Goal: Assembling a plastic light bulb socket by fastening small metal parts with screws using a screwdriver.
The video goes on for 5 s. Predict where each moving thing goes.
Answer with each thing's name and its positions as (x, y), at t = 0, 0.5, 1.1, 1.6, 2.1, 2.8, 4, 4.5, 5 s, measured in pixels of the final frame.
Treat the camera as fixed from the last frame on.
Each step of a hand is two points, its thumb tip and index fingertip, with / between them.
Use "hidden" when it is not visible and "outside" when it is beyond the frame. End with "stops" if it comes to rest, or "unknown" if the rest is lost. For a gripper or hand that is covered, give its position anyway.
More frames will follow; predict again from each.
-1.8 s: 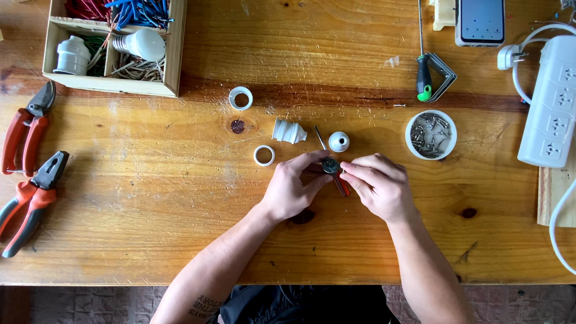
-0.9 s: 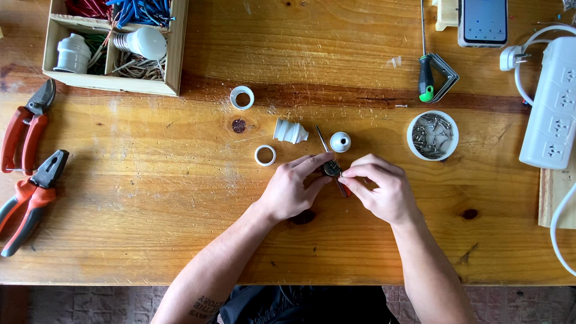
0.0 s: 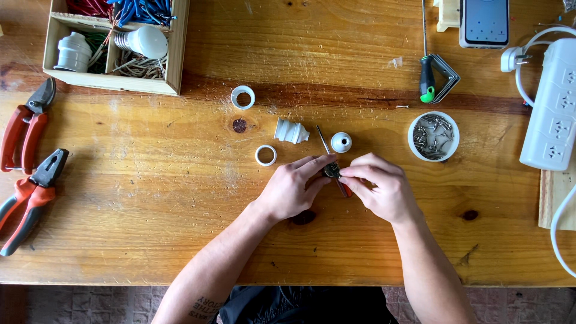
dark metal bulb socket core: (331, 170) (331, 174) (333, 177) (332, 171) (313, 158) (314, 159) (317, 163) stops
red-handled screwdriver: (339, 181) (339, 181) (339, 181) (339, 181) (357, 167) (373, 167) stops
left hand: (329, 177)/(337, 154) (329, 179)/(336, 161) (331, 184)/(338, 164) (332, 184)/(336, 160) (313, 165)/(314, 145) (315, 166)/(317, 149) (317, 165)/(322, 154) stops
right hand: (342, 174)/(340, 174) (342, 177)/(338, 177) (342, 182)/(341, 180) (344, 179)/(341, 178) (351, 170)/(358, 161) (385, 169)/(375, 159) (367, 180)/(377, 158) (372, 175)/(379, 163) (371, 174)/(373, 164)

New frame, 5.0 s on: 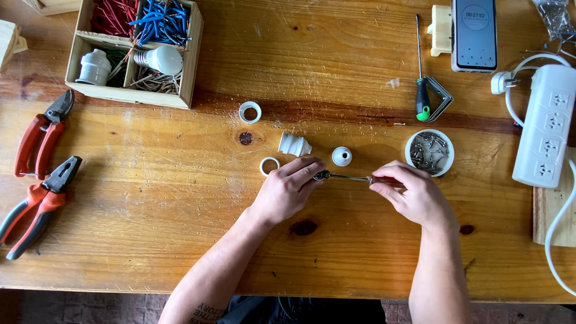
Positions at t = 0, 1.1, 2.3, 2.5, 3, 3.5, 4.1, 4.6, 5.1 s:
right hand: (372, 186)/(374, 177) (371, 189)/(375, 178) (375, 187)/(374, 179) (365, 195)/(369, 176) (372, 188)/(375, 176) (372, 183)/(368, 182) (365, 196)/(366, 181) (372, 184)/(368, 178) (373, 191)/(376, 177)

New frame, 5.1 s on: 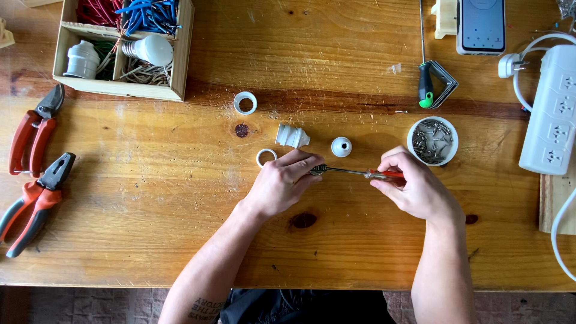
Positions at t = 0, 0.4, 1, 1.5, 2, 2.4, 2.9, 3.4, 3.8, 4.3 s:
dark metal bulb socket core: (318, 169) (319, 170) (324, 176) (322, 173) (321, 173) (329, 180) stops
red-handled screwdriver: (367, 174) (368, 174) (373, 177) (372, 176) (391, 168) (450, 165) (402, 194) (383, 198) stops
left hand: (319, 176)/(322, 161) (319, 178)/(323, 163) (326, 181)/(330, 167) (325, 180)/(329, 166) (316, 174)/(327, 164) (321, 187)/(336, 170) (328, 185)/(336, 169) stops
right hand: (375, 182)/(378, 168) (374, 183)/(376, 169) (381, 173)/(377, 174) (376, 189)/(382, 169) (398, 173)/(409, 156) (466, 179)/(481, 167) (417, 204)/(434, 194) (394, 203)/(408, 200) stops

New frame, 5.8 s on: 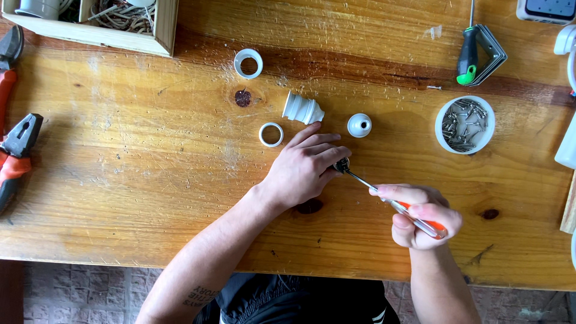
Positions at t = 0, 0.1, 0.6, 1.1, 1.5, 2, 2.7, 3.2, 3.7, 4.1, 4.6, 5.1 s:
red-handled screwdriver: (396, 204) (395, 205) (389, 207) (395, 205) (396, 204) (392, 205) (427, 185) (410, 184) (389, 177) stops
right hand: (400, 220)/(417, 210) (396, 223)/(410, 213) (386, 220)/(412, 215) (406, 219)/(422, 210) (403, 214)/(422, 209) (390, 210)/(412, 204) (467, 184)/(452, 175) (419, 192)/(421, 181) (394, 182)/(396, 172) (392, 184)/(393, 169) stops

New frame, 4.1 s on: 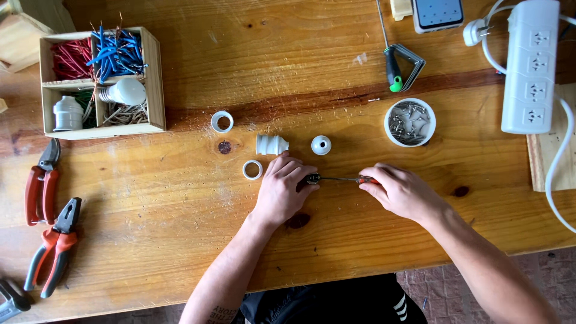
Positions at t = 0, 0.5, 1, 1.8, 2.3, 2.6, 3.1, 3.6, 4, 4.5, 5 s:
right hand: (363, 185)/(361, 173) (363, 184)/(361, 174) (362, 184)/(360, 177) (358, 181)/(354, 168) (360, 180)/(361, 170) (359, 182)/(360, 172) (351, 179)/(354, 175) (347, 180)/(347, 177) (345, 178)/(343, 173) (340, 177)/(339, 174) (339, 175)/(340, 176)

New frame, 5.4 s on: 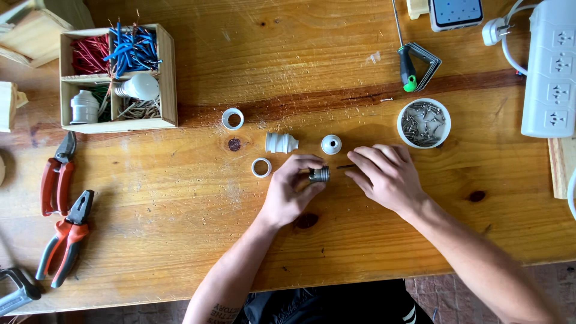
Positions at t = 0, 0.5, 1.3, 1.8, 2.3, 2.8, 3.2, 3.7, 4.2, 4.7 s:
dark metal bulb socket core: (319, 174) (323, 178) (328, 181) (329, 181) (329, 181) (329, 181) (331, 185) (333, 180) (332, 180) (324, 170)
left hand: (324, 185)/(322, 165) (314, 181)/(317, 163) (323, 184)/(326, 168) (323, 185)/(326, 169) (325, 185)/(327, 169) (325, 185)/(326, 169) (323, 181)/(329, 174) (320, 175)/(324, 170) (323, 177)/(328, 172) (316, 177)/(312, 158)
right hand: (348, 169)/(349, 155) (318, 186)/(317, 165) (332, 186)/(321, 164) (331, 186)/(320, 164) (331, 186)/(318, 165) (330, 186)/(319, 165) (323, 200)/(325, 172) (322, 189)/(341, 172) (320, 195)/(337, 172) (325, 176)/(323, 163)

